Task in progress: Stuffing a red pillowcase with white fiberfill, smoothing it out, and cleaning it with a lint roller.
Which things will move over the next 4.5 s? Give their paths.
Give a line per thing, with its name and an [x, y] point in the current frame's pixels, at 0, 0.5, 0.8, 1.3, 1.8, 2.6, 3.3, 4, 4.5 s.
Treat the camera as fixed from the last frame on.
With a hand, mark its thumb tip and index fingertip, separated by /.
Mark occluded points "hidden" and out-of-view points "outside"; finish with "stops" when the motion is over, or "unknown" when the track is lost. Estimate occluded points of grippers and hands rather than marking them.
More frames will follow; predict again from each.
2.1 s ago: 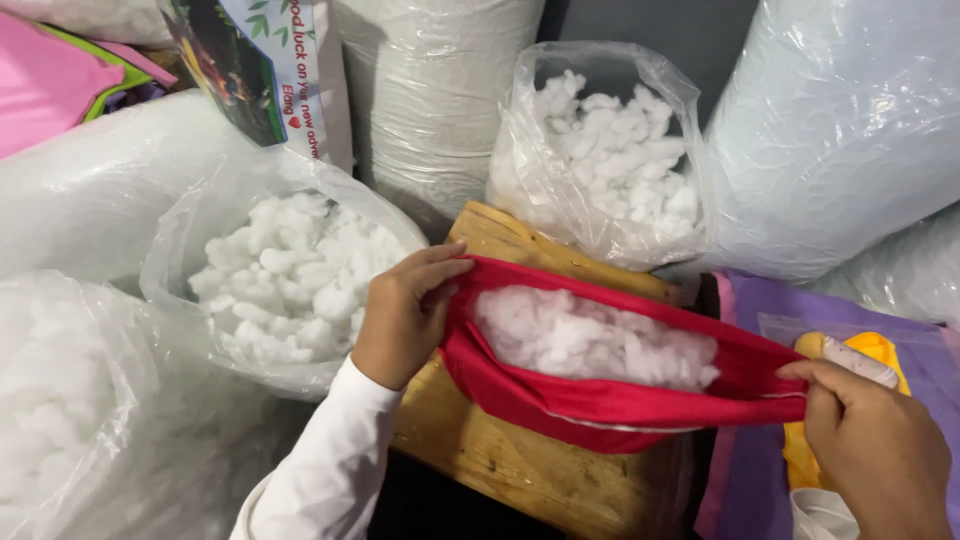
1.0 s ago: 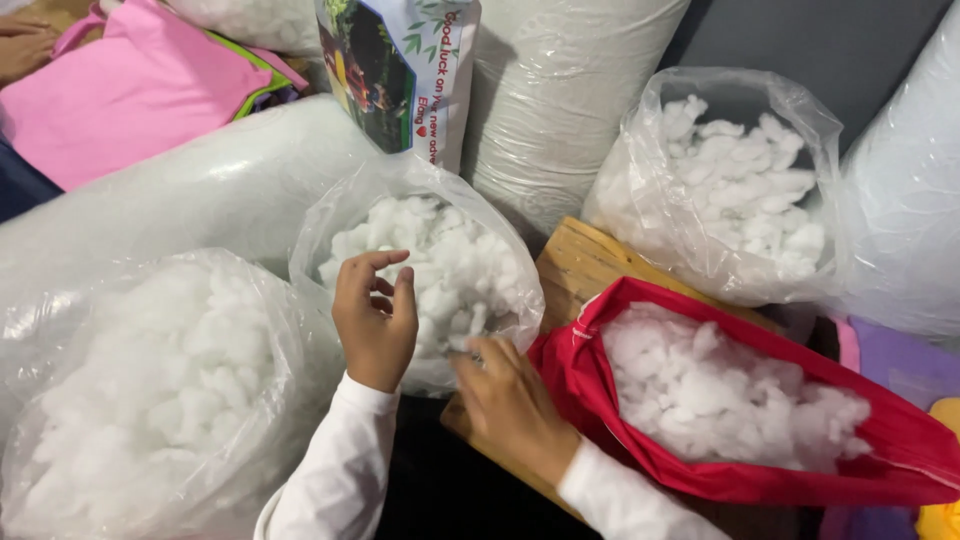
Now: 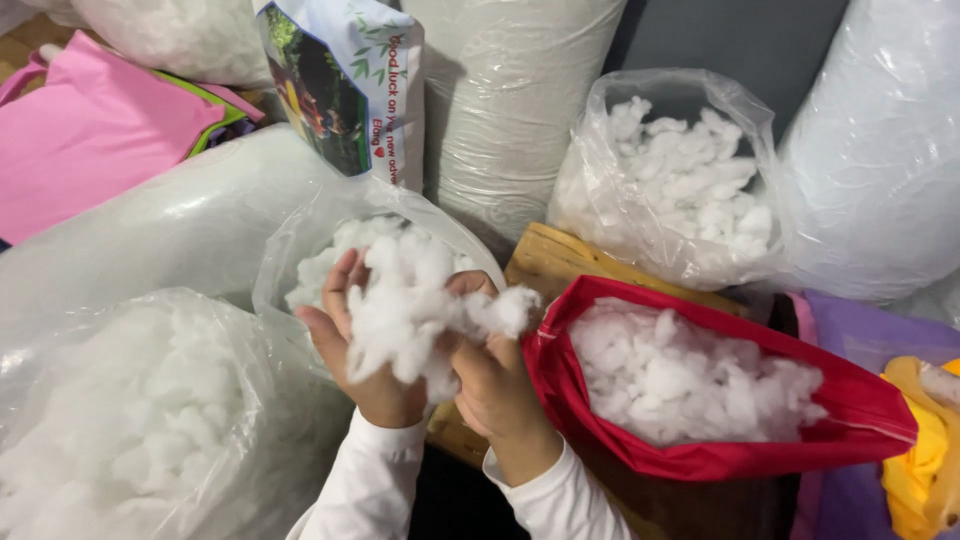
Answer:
handful of white fiberfill: [420, 312] [631, 329] [567, 329] [545, 336] [681, 356] [689, 351] [620, 339] [722, 400] [672, 346]
left hand: [307, 311]/[355, 259] [578, 306]/[600, 267] [558, 339]/[555, 327] [517, 345]/[501, 332] [712, 366]/[719, 333] [698, 358]/[683, 332] [642, 343]/[659, 327] [747, 384]/[713, 292] [644, 360]/[662, 295]
right hand: [435, 327]/[450, 298] [659, 375]/[707, 296] [742, 375]/[717, 364] [675, 359]/[676, 366] [787, 348]/[779, 302] [790, 379]/[814, 328] [792, 378]/[789, 384] [745, 380]/[742, 371] [786, 400]/[814, 395]

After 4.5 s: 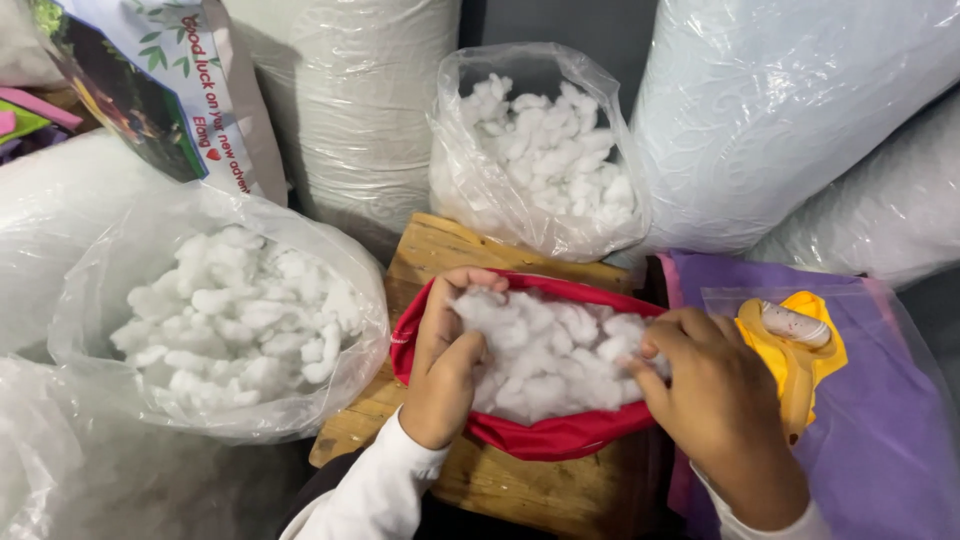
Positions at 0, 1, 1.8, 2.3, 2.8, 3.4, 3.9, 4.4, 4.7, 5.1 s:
red pillowcase: [552, 368] [552, 368] [552, 368] [566, 357] [586, 343] [592, 345] [578, 337] [566, 353] stops
left hand: [479, 355]/[490, 284] [518, 360]/[534, 361] [467, 299]/[453, 260] [464, 318]/[472, 307] [423, 291]/[442, 285] [420, 300]/[430, 273] [389, 281]/[399, 240] [517, 322]/[508, 300] [522, 360]/[521, 359] [540, 353]/[550, 323]
right hand: [633, 367]/[654, 359] [620, 370]/[614, 361] unknown

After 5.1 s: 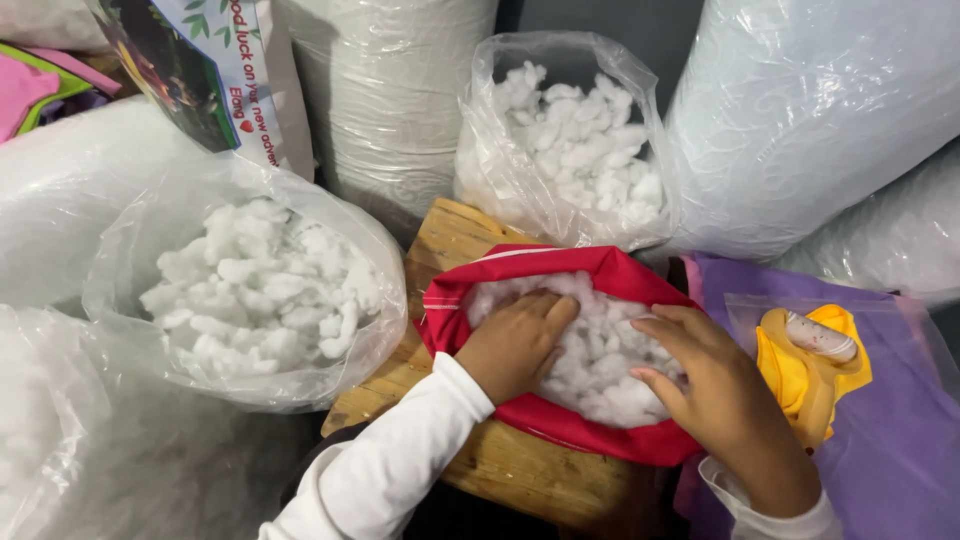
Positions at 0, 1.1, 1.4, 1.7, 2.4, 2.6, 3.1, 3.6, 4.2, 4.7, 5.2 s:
handful of white fiberfill: hidden hidden hidden hidden [235, 284] [311, 274] [590, 339] [593, 332] [515, 300] [571, 347] [557, 338]
left hand: [557, 347]/[569, 319] [399, 315]/[408, 293] [215, 302]/[216, 275] [241, 308]/[237, 279] [214, 268]/[214, 212] [273, 271]/[343, 218] [575, 309]/[604, 272] [583, 328]/[597, 312] [543, 294]/[551, 280] [560, 346]/[571, 327] [532, 328]/[535, 312]
right hand: [627, 373]/[625, 325] [448, 436]/[437, 425] [275, 359]/[261, 336] [240, 344]/[215, 291] [247, 296]/[231, 283] [276, 294]/[260, 267] [568, 385]/[583, 321] [656, 337]/[659, 332] [657, 350]/[675, 336] [633, 360]/[618, 357] [679, 354]/[664, 339]

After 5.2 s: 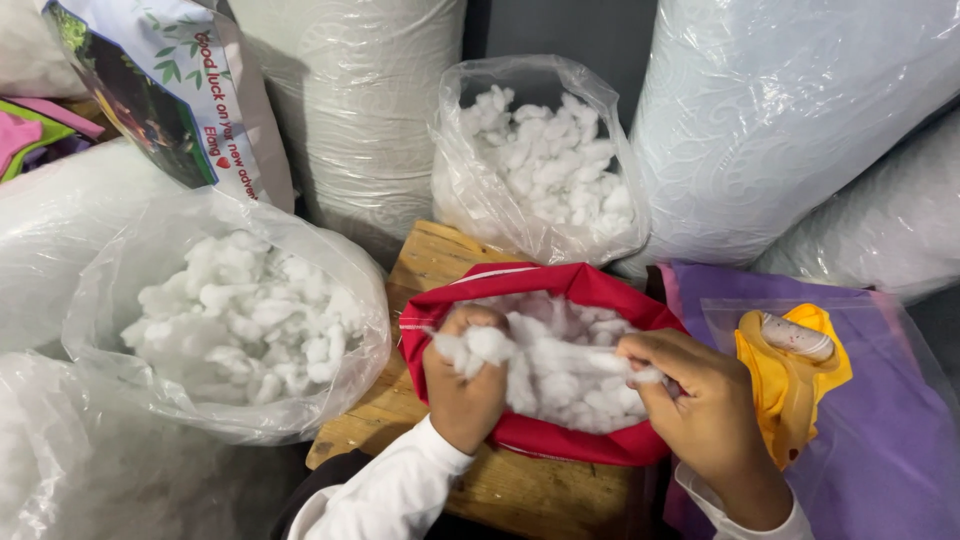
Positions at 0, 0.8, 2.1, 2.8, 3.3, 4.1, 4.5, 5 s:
handful of white fiberfill: [518, 354] [466, 313] [556, 387] [451, 328] [507, 347] [448, 323] [511, 334] hidden
left hand: [494, 345]/[495, 329] [476, 299]/[499, 292] [567, 395]/[572, 307] [452, 309]/[437, 306] [487, 325]/[469, 321] [456, 307]/[466, 300] [513, 346]/[527, 296] [511, 335]/[509, 348]
right hand: [638, 363]/[621, 349] [556, 382]/[551, 376] [581, 345]/[567, 339] [644, 355]/[629, 356] [573, 367]/[578, 361] [600, 365]/[596, 337] [379, 466]/[380, 448] [505, 458]/[495, 443]

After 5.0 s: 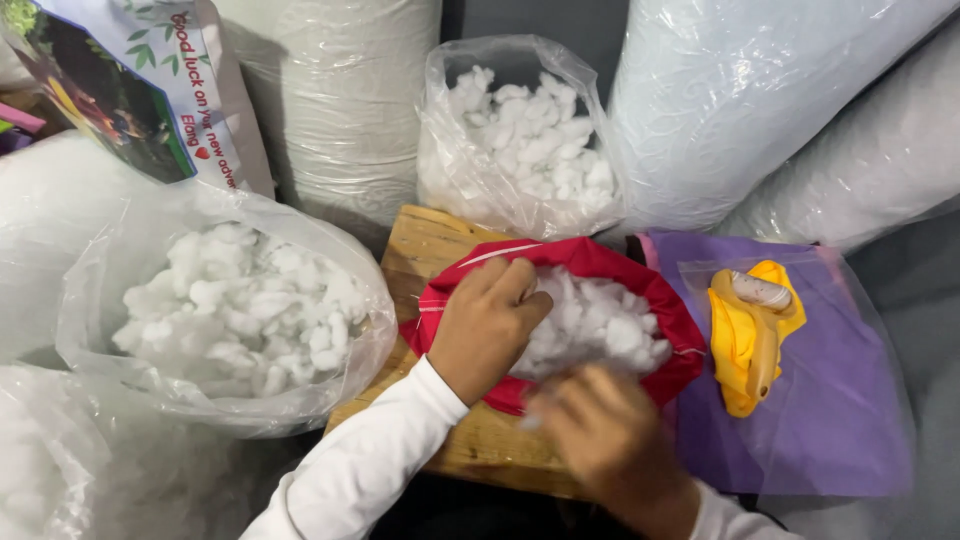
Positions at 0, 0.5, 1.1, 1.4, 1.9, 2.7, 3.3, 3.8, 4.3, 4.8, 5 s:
red pillowcase: [558, 327] [558, 327] [570, 320] [553, 319] [582, 317] [590, 321] [565, 329] stops
left hand: [533, 304]/[534, 315] [554, 348]/[597, 285] [434, 282]/[460, 301] [419, 261]/[456, 284] [426, 247]/[448, 255] [451, 260]/[457, 241] [503, 271]/[480, 228] [528, 287]/[533, 270] [541, 338]/[536, 316] [279, 277]/[275, 252] [174, 343]/[170, 290]
right hand: [539, 415]/[527, 403] [613, 348]/[622, 291] [676, 329]/[652, 330] [678, 310]/[644, 317] [751, 298]/[729, 278] [740, 288]/[723, 291] [631, 361]/[651, 318] [619, 373]/[605, 360] [587, 326]/[575, 292] [401, 442]/[382, 423] [266, 386]/[233, 342]

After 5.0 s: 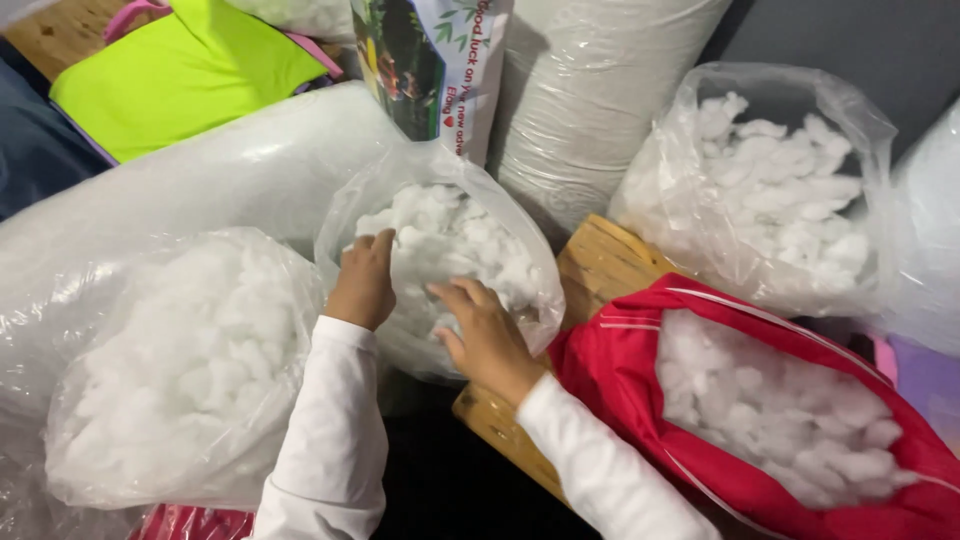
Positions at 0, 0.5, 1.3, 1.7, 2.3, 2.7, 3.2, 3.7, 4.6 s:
red pillowcase: [758, 413] [758, 413] [758, 413] [758, 413] [758, 413] [758, 413] [757, 422] [818, 420] [801, 417]
handful of white fiberfill: hidden hidden [784, 382] [842, 426] hidden hidden hidden hidden hidden
left hand: [379, 272]/[391, 229] [418, 227]/[415, 213] [779, 390]/[802, 355] [800, 456]/[876, 389] [751, 434]/[742, 412] [785, 400]/[787, 365] [656, 317]/[660, 329] [633, 268]/[640, 264] [626, 255]/[633, 238]
right hand: [439, 339]/[428, 290] [411, 291]/[410, 261] [785, 408]/[787, 373] [825, 431]/[838, 415] [854, 433]/[855, 415] [900, 425]/[910, 426] [932, 435]/[887, 434] outside outside

